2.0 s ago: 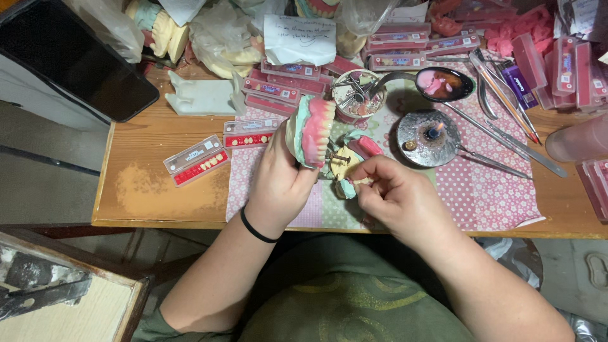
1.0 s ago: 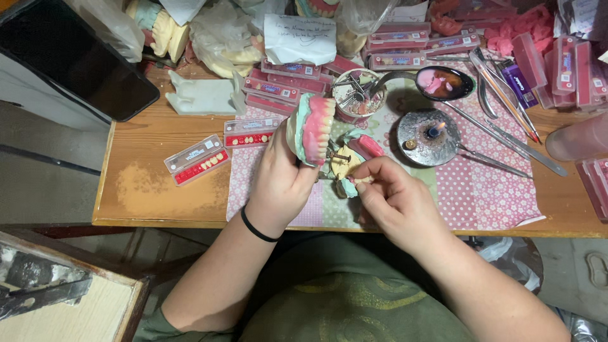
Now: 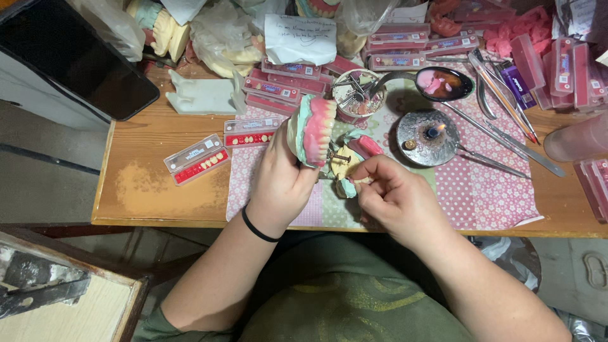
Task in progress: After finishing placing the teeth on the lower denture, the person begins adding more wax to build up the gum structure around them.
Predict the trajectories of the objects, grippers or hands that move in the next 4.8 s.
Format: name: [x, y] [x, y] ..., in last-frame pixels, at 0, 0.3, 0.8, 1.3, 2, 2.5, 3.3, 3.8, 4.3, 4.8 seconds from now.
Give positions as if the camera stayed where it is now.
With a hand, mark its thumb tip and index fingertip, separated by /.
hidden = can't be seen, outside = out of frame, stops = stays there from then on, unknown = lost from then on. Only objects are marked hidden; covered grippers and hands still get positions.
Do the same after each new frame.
dental articulator with upper and lower wax dentures: [333, 154] [333, 154] [333, 153] [333, 153] [333, 154] [333, 154] [332, 154] [333, 155] [333, 156] [317, 153]
left hand: [316, 151]/[311, 119] [316, 151]/[310, 118] [315, 150]/[309, 116] [315, 149]/[311, 116] [317, 151]/[309, 119] [317, 150]/[311, 117] [315, 151]/[309, 118] [315, 152]/[309, 118] [316, 152]/[308, 119] [298, 136]/[292, 108]
right hand: [360, 189]/[353, 180] [360, 189]/[353, 180] [359, 191]/[352, 179] [357, 188]/[351, 179] [356, 189]/[351, 179] [356, 191]/[351, 179] [357, 191]/[352, 180] [356, 189]/[351, 180] [357, 189]/[352, 180] [356, 261]/[346, 241]

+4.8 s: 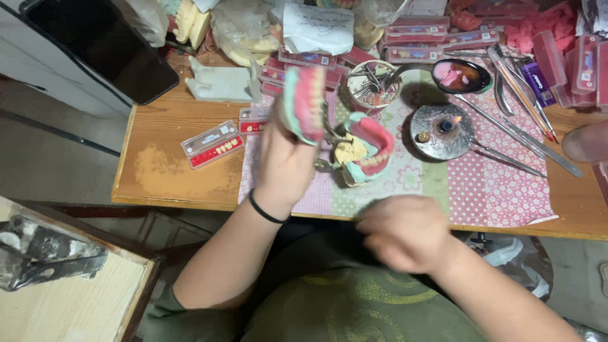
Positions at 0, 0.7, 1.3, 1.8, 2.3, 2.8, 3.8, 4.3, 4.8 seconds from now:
dental articulator with upper and lower wax dentures: [333, 138] [344, 138] [361, 145] [363, 145] [371, 157] [383, 185] [380, 189] stops
slim metal wax spatula: [503, 158] [503, 158] [503, 158] [502, 157] [510, 138] [510, 146] [485, 180] [477, 181] [472, 178]
left hand: [314, 121]/[309, 92] [327, 124]/[316, 83] [351, 131]/[344, 91] [373, 149]/[326, 77] [369, 124]/[344, 69] [400, 160]/[408, 101] [396, 164]/[405, 117] [400, 166]/[402, 119] [399, 165]/[401, 119]
right hand: [365, 246]/[356, 227] [377, 229]/[402, 171] [561, 174]/[561, 171] [517, 159]/[523, 153] [488, 173]/[514, 133] [508, 141]/[503, 135] [485, 175]/[465, 167] [474, 167]/[449, 167] [465, 163]/[444, 167]

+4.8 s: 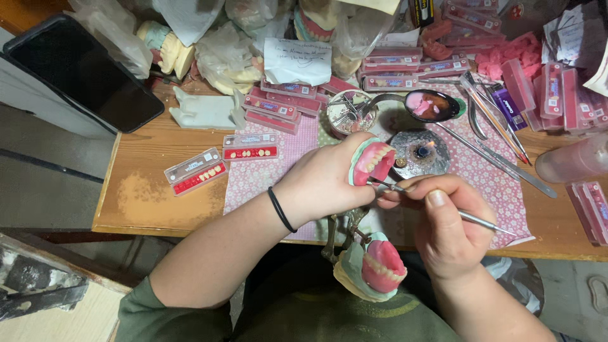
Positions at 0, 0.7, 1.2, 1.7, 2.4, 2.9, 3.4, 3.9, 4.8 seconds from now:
slim metal wax spatula: [442, 207] [427, 207] [416, 224] [451, 225] [377, 190] [470, 134] [494, 93] [506, 80] [471, 182]
left hand: [373, 193]/[375, 148] [369, 192]/[377, 142] [369, 195]/[377, 143] [371, 201]/[371, 146] [369, 195]/[371, 143] [371, 199]/[372, 148] [370, 196]/[368, 140] [372, 197]/[365, 134] [377, 203]/[376, 165]
right hand: [432, 194]/[414, 196] [427, 200]/[406, 200] [404, 219]/[385, 209] [439, 230]/[409, 207] [364, 186]/[360, 183] [428, 129]/[449, 139] [460, 88]/[482, 90] [476, 83]/[499, 81] [476, 173]/[451, 160]

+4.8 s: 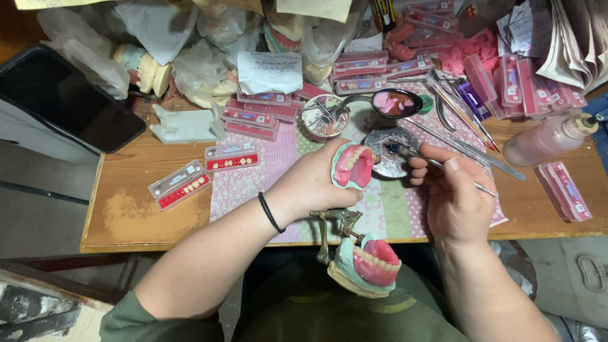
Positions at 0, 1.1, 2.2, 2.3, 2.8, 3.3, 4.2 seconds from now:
slim metal wax spatula: [445, 169] [446, 170] [447, 169] [447, 169] [446, 170] [406, 204] [390, 198]
left hand: [359, 197]/[356, 161] [362, 199]/[352, 165] [355, 193]/[354, 164] [355, 193]/[354, 164] [354, 194]/[350, 164] [356, 194]/[354, 174] [358, 194]/[362, 156]
right hand: [448, 160]/[425, 150] [451, 162]/[443, 160] [446, 167]/[441, 160] [446, 166]/[442, 159] [445, 167]/[442, 161] [411, 209]/[392, 198] [398, 203]/[381, 197]

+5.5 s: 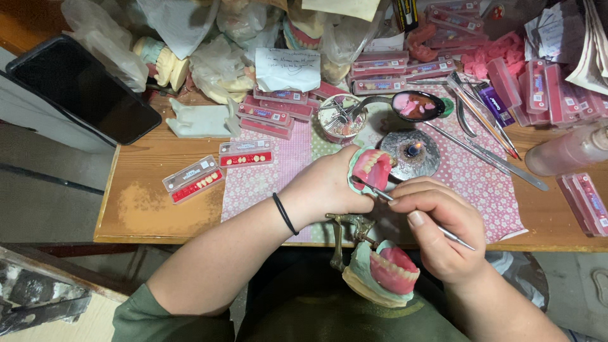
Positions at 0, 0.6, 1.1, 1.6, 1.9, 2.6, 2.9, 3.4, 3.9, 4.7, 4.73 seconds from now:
slim metal wax spatula: [413, 213] [435, 202] [485, 147] [438, 211] [417, 211] [412, 213] [413, 209] [464, 189] [502, 141] [469, 174] [469, 174]
right hand: [415, 213]/[395, 209] [430, 204]/[416, 190] [484, 146]/[479, 137] [442, 212]/[419, 203] [422, 217]/[406, 206] [417, 214]/[402, 207] [405, 207]/[396, 202] [448, 183]/[441, 176] [495, 137]/[492, 130] [474, 181]/[467, 174] [474, 181]/[468, 173]

